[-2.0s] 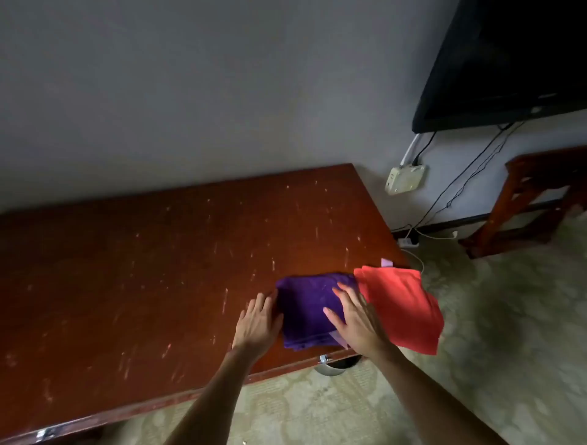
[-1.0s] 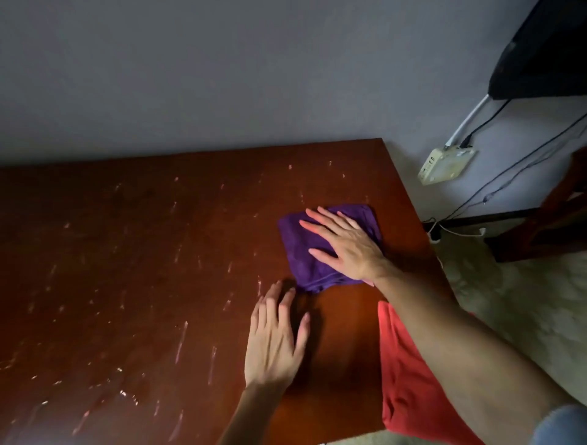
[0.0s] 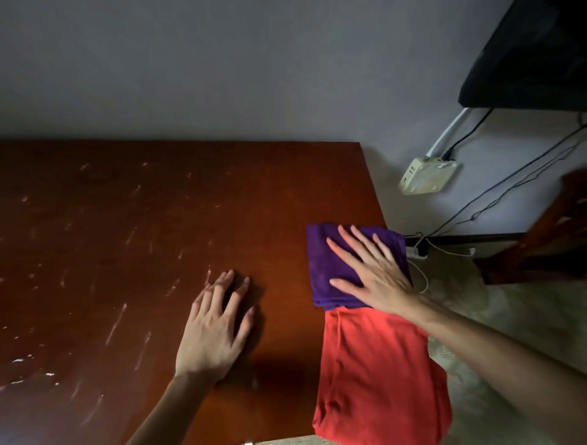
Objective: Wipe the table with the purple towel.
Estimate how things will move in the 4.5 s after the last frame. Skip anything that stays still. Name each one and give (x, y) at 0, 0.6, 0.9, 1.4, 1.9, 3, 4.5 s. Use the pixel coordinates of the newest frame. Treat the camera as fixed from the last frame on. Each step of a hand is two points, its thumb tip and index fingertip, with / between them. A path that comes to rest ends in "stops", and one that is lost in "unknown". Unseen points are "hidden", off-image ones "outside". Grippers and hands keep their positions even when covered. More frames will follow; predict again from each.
purple towel: (358, 266) (325, 168) (315, 163) (251, 292) (166, 383) (201, 180) (112, 188)
left hand: (250, 310)/(246, 281) (253, 311)/(247, 280) (252, 307)/(248, 280) (201, 333)/(203, 327) (34, 409)/(54, 372) (37, 401)/(65, 363) outside/(1, 366)
right hand: (333, 278)/(331, 239) (305, 172)/(303, 150) (286, 155)/(304, 139) (209, 299)/(230, 252) (135, 418)/(132, 355) (162, 175)/(195, 154) (92, 198)/(101, 169)

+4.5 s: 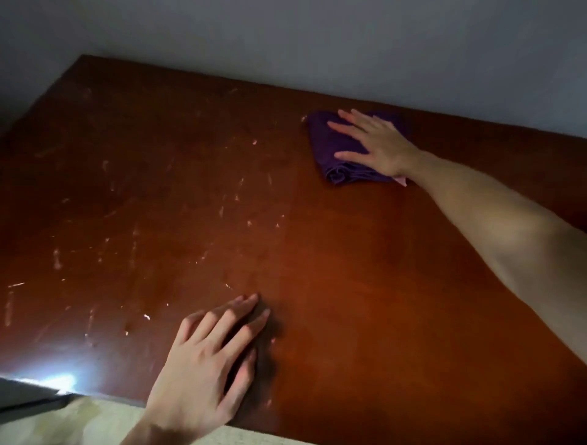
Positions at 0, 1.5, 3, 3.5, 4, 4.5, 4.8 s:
purple towel: (356, 147) (256, 293) (187, 307) (147, 287) (202, 149) (226, 113) (172, 189)
left hand: (253, 355)/(268, 314) (161, 352)/(177, 313) (103, 334)/(110, 315) (19, 315)/(56, 283) (28, 314)/(71, 285) (27, 309)/(73, 280) (16, 304)/(50, 274)
right hand: (337, 154)/(331, 124) (239, 317)/(225, 262) (127, 318)/(170, 256) (132, 310)/(126, 257) (182, 157)/(183, 128) (186, 102)/(218, 83) (123, 189)/(161, 154)

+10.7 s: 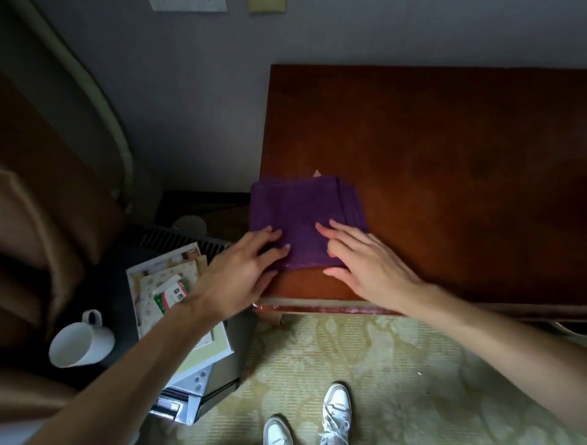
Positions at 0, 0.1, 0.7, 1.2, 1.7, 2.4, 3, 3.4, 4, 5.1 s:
purple towel: (305, 221) (303, 222) (315, 272) (303, 153) (315, 80) (381, 249) (379, 158) (378, 81) (417, 147) (445, 104)
left hand: (274, 267)/(285, 246) (278, 265)/(278, 250) (248, 234)/(244, 233) (272, 192)/(268, 190) (301, 186)/(303, 177) (321, 204)/(322, 196) (332, 213)/(335, 195) (332, 211)/(338, 191) (338, 211)/(343, 190) (402, 209)/(407, 187)
right hand: (325, 269)/(331, 255) (317, 250)/(323, 236) (285, 298)/(275, 249) (288, 170)/(272, 143) (290, 85)/(289, 64) (348, 266)/(353, 221) (371, 173)/(353, 143) (356, 82)/(357, 62) (384, 143)/(398, 116) (430, 112)/(415, 90)

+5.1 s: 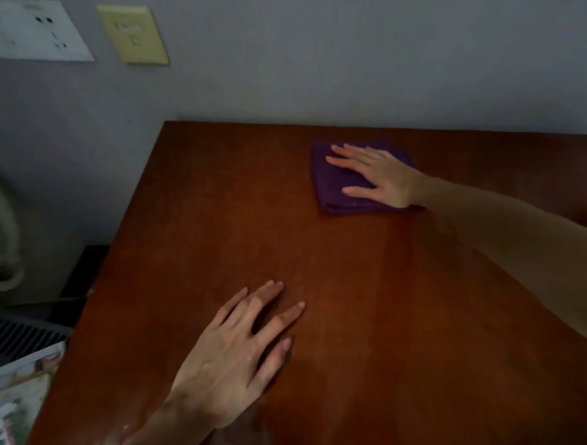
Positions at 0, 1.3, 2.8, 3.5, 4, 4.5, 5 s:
purple towel: (362, 177) (515, 438) (558, 326) (550, 263) (526, 164) outside outside
left hand: (287, 339)/(299, 300) (380, 348)/(363, 308) (392, 346)/(372, 298) (508, 319)/(483, 282) (524, 323)/(511, 285) (541, 331)/(515, 289) outside/(584, 310)
right hand: (342, 188)/(330, 157) outside/(448, 379) (524, 331)/(519, 276) (534, 274)/(505, 237) (509, 165)/(497, 141) (573, 244)/(573, 212) outside

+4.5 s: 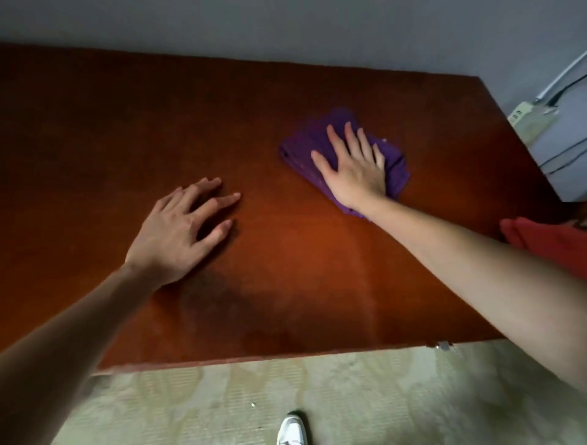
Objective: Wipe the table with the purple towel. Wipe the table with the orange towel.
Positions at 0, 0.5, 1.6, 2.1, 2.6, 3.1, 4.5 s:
purple towel: (345, 163) (381, 267) (404, 99) (470, 178) (479, 145) (460, 91) (435, 274)
left hand: (230, 220)/(238, 192) (299, 233)/(289, 206) (336, 226)/(331, 196) (365, 226)/(345, 206) (395, 186)/(389, 168) (396, 183)/(393, 163) (423, 262)/(390, 248)
right hand: (315, 156)/(331, 130) (361, 282)/(350, 232) (385, 87)/(396, 71) (460, 177)/(452, 146) (472, 150)/(459, 123) (452, 83)/(454, 67) (433, 299)/(408, 246)

